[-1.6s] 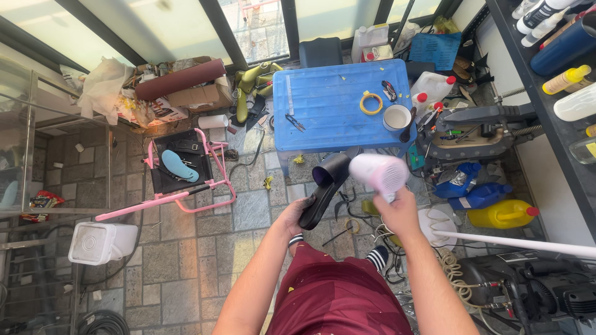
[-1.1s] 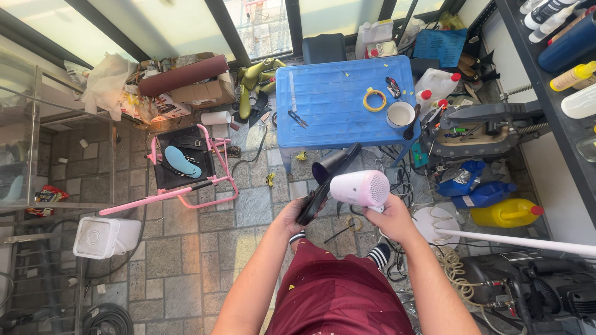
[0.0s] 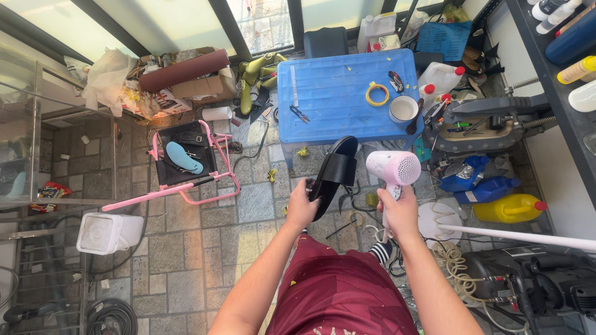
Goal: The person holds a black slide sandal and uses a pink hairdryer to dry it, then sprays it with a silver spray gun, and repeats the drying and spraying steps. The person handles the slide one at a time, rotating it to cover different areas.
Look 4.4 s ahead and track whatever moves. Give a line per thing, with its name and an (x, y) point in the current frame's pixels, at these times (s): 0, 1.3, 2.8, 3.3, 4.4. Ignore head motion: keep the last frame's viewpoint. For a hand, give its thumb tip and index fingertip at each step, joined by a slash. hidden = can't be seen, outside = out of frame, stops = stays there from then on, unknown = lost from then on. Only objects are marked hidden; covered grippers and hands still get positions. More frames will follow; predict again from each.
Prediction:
black slide sandal: (333, 177) (336, 181) (337, 174) (340, 181) (368, 178)
pink hairdryer: (393, 169) (393, 165) (382, 172) (401, 169) (458, 176)
left hand: (321, 198)/(312, 182) (323, 197)/(318, 184) (326, 196)/(317, 180) (328, 196)/(325, 184) (354, 197)/(349, 180)
right hand: (378, 192)/(382, 187) (385, 186)/(390, 177) (376, 195)/(381, 183) (395, 191)/(397, 180) (447, 201)/(472, 189)

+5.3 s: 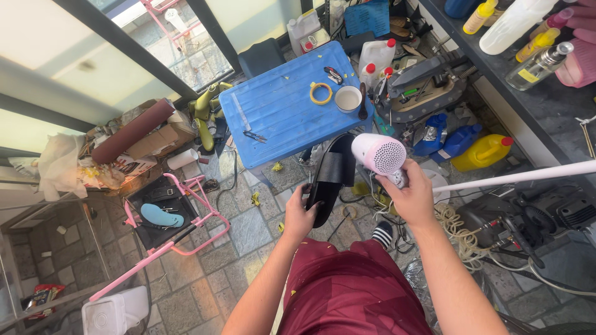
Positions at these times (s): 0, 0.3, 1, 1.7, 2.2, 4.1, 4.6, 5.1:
black slide sandal: (332, 177) (328, 174) (334, 185) (334, 190) (332, 189) (337, 158) (316, 153) (322, 174)
pink hairdryer: (380, 155) (367, 165) (392, 165) (428, 151) (590, 89) (585, 60) stops
left hand: (319, 204)/(310, 184) (312, 203)/(307, 183) (319, 199)/(319, 189) (320, 204)/(322, 196) (321, 214)/(313, 194) (311, 181)/(313, 161) (293, 181)/(294, 161) (306, 205)/(311, 182)
right hand: (378, 180)/(391, 163) (376, 186)/(385, 168) (400, 185)/(408, 167) (423, 176)/(439, 163) (535, 123)/(576, 107) unknown

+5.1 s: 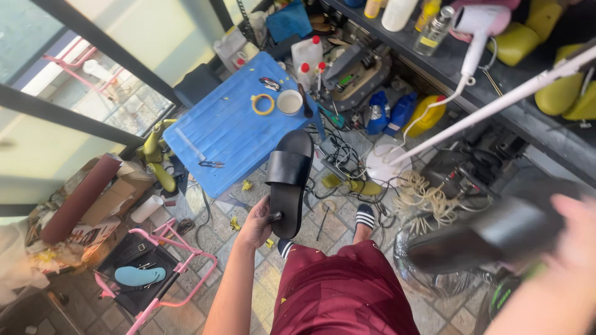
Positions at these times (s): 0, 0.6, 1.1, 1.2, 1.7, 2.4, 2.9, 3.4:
black slide sandal: (290, 181) (285, 197) (281, 207) (279, 207) (279, 208) (278, 212) (280, 211) (282, 203)
black slide sandal: (494, 231) (353, 197) (337, 197) (335, 197) (337, 197) (335, 198) (338, 197) (377, 195)
left hand: (281, 215)/(281, 191) (284, 240)/(277, 211) (278, 250)/(273, 220) (278, 250)/(272, 220) (279, 250)/(272, 220) (278, 253)/(270, 223) (280, 252)/(272, 222) (282, 242)/(275, 216)
right hand: (521, 193)/(519, 180) (350, 159)/(343, 158) (325, 158)/(317, 157) (324, 159)/(316, 158) (324, 159)/(316, 157) (321, 160)/(313, 158) (323, 161)/(316, 159) (404, 155)/(394, 145)

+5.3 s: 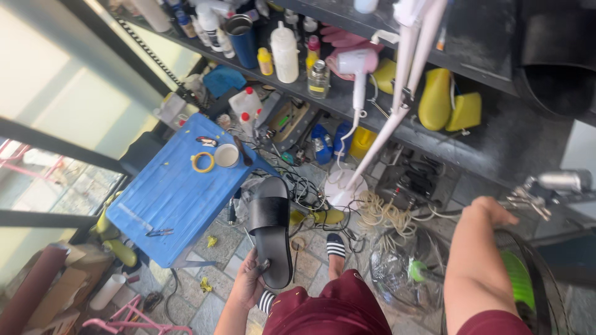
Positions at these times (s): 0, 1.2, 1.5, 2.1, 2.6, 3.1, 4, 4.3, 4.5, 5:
black slide sandal: (271, 231) (247, 215) (217, 225) (173, 256) (165, 261) (166, 260) (169, 263) stops
silver spray gun: (543, 193) (470, 218) (379, 216) (221, 254) (213, 251) (212, 248) (212, 260) (217, 253) (219, 248) (218, 257)
left hand: (267, 263)/(266, 240) (246, 251)/(234, 230) (216, 263)/(202, 245) (167, 296)/(159, 276) (159, 302)/(151, 283) (158, 301)/(152, 282) (163, 305)/(152, 285) stops
right hand: (498, 196)/(508, 209) (444, 222)/(473, 218) (354, 234)/(365, 223) (222, 274)/(233, 279) (210, 271)/(223, 276) (205, 268)/(223, 267) (209, 278)/(224, 282) (213, 270)/(228, 275) (213, 265)/(229, 270) (213, 274)/(231, 273)

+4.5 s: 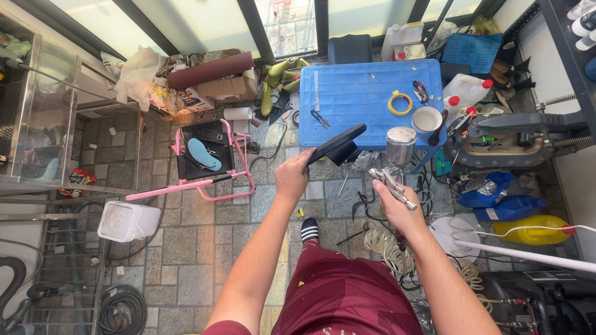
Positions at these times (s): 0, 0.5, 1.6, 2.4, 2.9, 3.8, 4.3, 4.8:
black slide sandal: (336, 145) (335, 146) (332, 153) (330, 154) (331, 161) (332, 166) stops
silver spray gun: (393, 176) (384, 180) (392, 180) (383, 185) (388, 184) (389, 184) (386, 187) (400, 182)
left hand: (303, 167)/(314, 147) (303, 167)/(313, 148) (303, 174)/(310, 154) (302, 174)/(309, 155) (301, 177)/(308, 158) (306, 182)/(311, 163) stops
right hand: (376, 182)/(378, 198) (371, 188)/(377, 201) (376, 188)/(381, 203) (369, 195)/(377, 209) (373, 195)/(380, 210) (376, 194)/(380, 202) (374, 199)/(381, 215) (383, 192)/(388, 206)

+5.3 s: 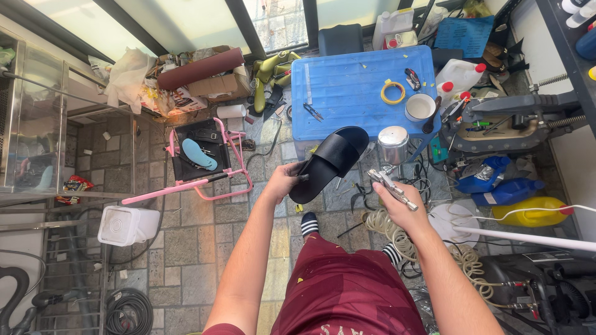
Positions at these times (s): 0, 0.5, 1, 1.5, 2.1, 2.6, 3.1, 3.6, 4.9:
left hand: (307, 178)/(308, 163) (306, 178)/(308, 163) (306, 178)/(308, 164) (306, 178)/(311, 166) (306, 178)/(309, 166) (307, 181)/(311, 167) (309, 178)/(311, 162) (309, 179)/(310, 162) (307, 182)/(314, 175)
right hand: (377, 185)/(385, 202) (374, 192)/(378, 206) (380, 185)/(385, 199) (377, 185)/(383, 199) (374, 190)/(378, 205) (377, 185)/(384, 202) (373, 188)/(380, 200) (374, 194)/(380, 210) (375, 197)/(385, 214)

